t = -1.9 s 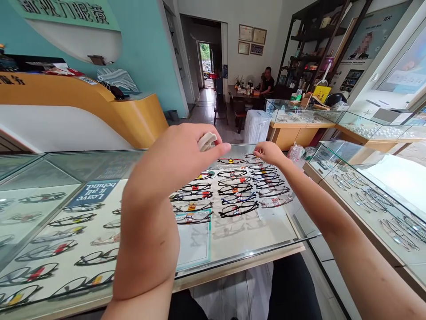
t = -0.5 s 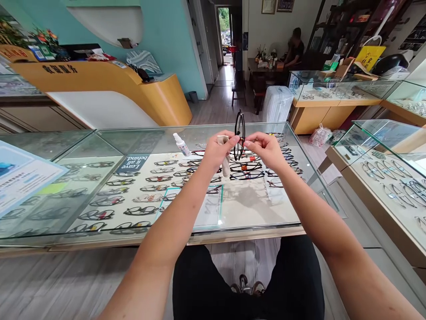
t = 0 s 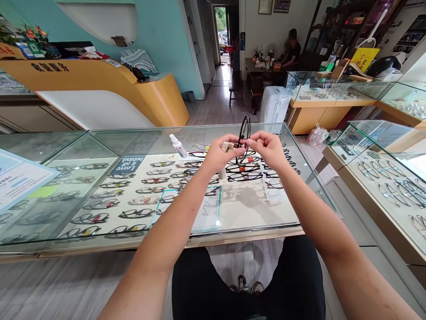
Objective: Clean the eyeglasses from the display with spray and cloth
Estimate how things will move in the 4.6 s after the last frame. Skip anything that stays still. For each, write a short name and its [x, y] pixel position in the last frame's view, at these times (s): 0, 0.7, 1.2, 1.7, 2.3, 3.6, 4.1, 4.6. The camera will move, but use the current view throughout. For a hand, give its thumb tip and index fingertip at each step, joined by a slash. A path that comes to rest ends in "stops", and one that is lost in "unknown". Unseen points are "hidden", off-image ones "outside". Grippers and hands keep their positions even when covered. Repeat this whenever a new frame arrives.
black-framed eyeglasses: [244, 139] [245, 140] [246, 138] [227, 123] [244, 130] [256, 131] [256, 132] [251, 134]
beige cleaning cloth: [224, 158] [228, 149] [227, 149] [212, 140] [225, 147] [203, 165] stops
small white spray bottle: [179, 147] [179, 147] [179, 147] [179, 147] [179, 147] hidden [175, 142] [209, 138]
left hand: [249, 151]/[242, 144] [247, 147]/[243, 145] [246, 144]/[242, 144] [229, 128]/[223, 129] [246, 142]/[235, 137] [190, 136]/[178, 128] [186, 147]/[179, 141] [191, 110]/[214, 138]
right hand: [246, 140]/[250, 144] [259, 131]/[270, 117] [256, 140]/[260, 123] [251, 141]/[251, 146] [236, 154]/[235, 139] [246, 143]/[246, 138] [247, 139]/[248, 140] [249, 137]/[245, 142]

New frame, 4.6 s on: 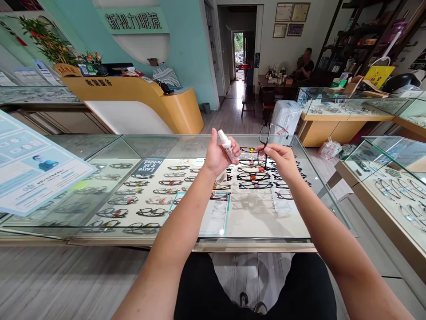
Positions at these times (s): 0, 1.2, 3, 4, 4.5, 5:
beige cleaning cloth: [222, 173] [222, 173] [222, 173] [221, 164] [237, 151] [253, 152]
small white spray bottle: [227, 147] [245, 158] [179, 148] [185, 154] stops
left hand: [214, 123]/[231, 147] [255, 156]/[248, 162] [186, 147]/[177, 142] [225, 161]/[219, 163] [234, 143]/[238, 144] [253, 152]/[251, 147]
right hand: [263, 148]/[258, 151] [264, 148]/[257, 151] [270, 144]/[263, 146] stops

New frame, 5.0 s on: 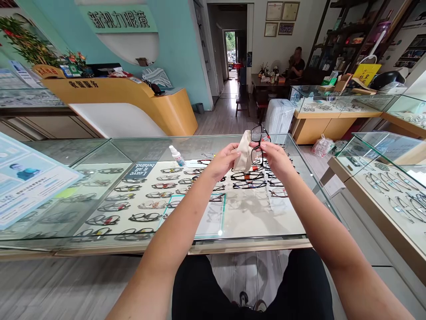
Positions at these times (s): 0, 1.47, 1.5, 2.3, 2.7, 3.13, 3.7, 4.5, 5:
black-framed eyeglasses: [258, 144] [256, 147] stops
beige cleaning cloth: [244, 153] [240, 162] [240, 162] [243, 164] [242, 163] [233, 166] [233, 165] [235, 165] [237, 165]
right hand: [259, 144]/[254, 148] [257, 147]/[251, 150] [257, 147]/[251, 150] [256, 148]/[250, 149] [255, 149]/[249, 151] [251, 153]/[246, 155] [251, 153]/[245, 154] [252, 152]/[246, 152] [255, 148]/[249, 150]

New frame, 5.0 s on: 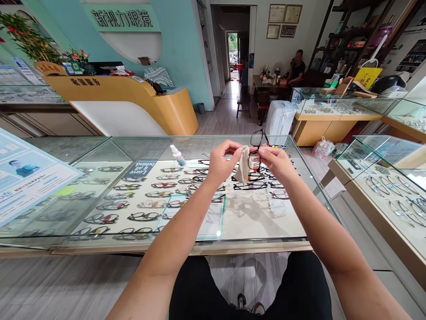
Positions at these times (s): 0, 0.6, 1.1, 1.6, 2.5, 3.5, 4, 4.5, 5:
black-framed eyeglasses: [257, 149] [256, 150] [256, 150] [255, 150] [261, 149] [267, 150] [262, 152] [257, 155] [253, 163]
beige cleaning cloth: [244, 165] [244, 167] [245, 168] [243, 166] [240, 163] [256, 169] [244, 171] [239, 173] [238, 179]
left hand: [242, 148]/[242, 150] [246, 152]/[247, 153] [250, 155]/[248, 153] [246, 150]/[242, 151] [240, 145]/[234, 143] [252, 165]/[246, 161] [247, 156]/[236, 156] [246, 157]/[237, 157] [244, 159]/[235, 160]
right hand: [258, 149]/[251, 151] [256, 151]/[250, 152] [255, 152]/[249, 154] [255, 151]/[249, 153] [262, 149]/[256, 153] [270, 148]/[263, 154] [265, 153]/[259, 158] [260, 159]/[253, 162] [257, 166]/[250, 171]

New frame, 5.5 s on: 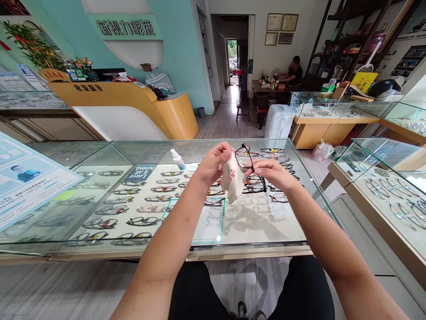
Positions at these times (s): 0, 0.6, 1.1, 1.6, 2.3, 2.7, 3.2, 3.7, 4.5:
black-framed eyeglasses: [250, 168] [268, 150] [265, 151] [264, 153] [262, 151] [262, 151] [257, 155] [257, 155] [262, 151]
beige cleaning cloth: [233, 178] [249, 168] [250, 167] [248, 169] [240, 170] [243, 170] [243, 178] [248, 174] [252, 173]
left hand: [234, 152]/[226, 156] [243, 156]/[235, 156] [244, 156]/[236, 156] [243, 154]/[232, 156] [240, 150]/[229, 149] [243, 152]/[233, 150] [247, 157]/[242, 153] [248, 158]/[242, 153] [250, 160]/[246, 157]
right hand: [253, 172]/[247, 175] [271, 152]/[265, 157] [268, 153]/[264, 160] [266, 154]/[262, 161] [264, 151]/[259, 155] [264, 151]/[259, 154] [258, 156]/[251, 159] [255, 156]/[250, 160] [260, 153]/[254, 157]

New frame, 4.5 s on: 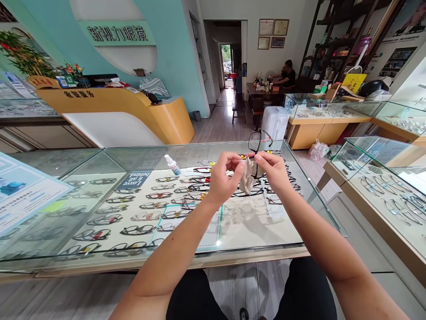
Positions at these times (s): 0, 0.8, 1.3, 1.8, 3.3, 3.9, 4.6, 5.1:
black-framed eyeglasses: [256, 154] [254, 155] [255, 155] [250, 160] [252, 158] [243, 167] stops
beige cleaning cloth: [247, 176] [250, 179] [253, 175] [244, 180] [248, 179] [233, 172] [230, 173] [229, 172]
left hand: [245, 164]/[241, 161] [258, 174]/[254, 162] [261, 173]/[258, 173] [251, 162]/[251, 169] [248, 162]/[248, 174] [227, 148]/[236, 156] [223, 149]/[228, 164] [223, 149]/[223, 161]
right hand: [254, 156]/[249, 160] [256, 158]/[255, 168] [257, 157]/[250, 159] [251, 161]/[242, 164] [252, 158]/[247, 162] [244, 167]/[240, 171] [241, 171]/[237, 175] [244, 165]/[241, 169]

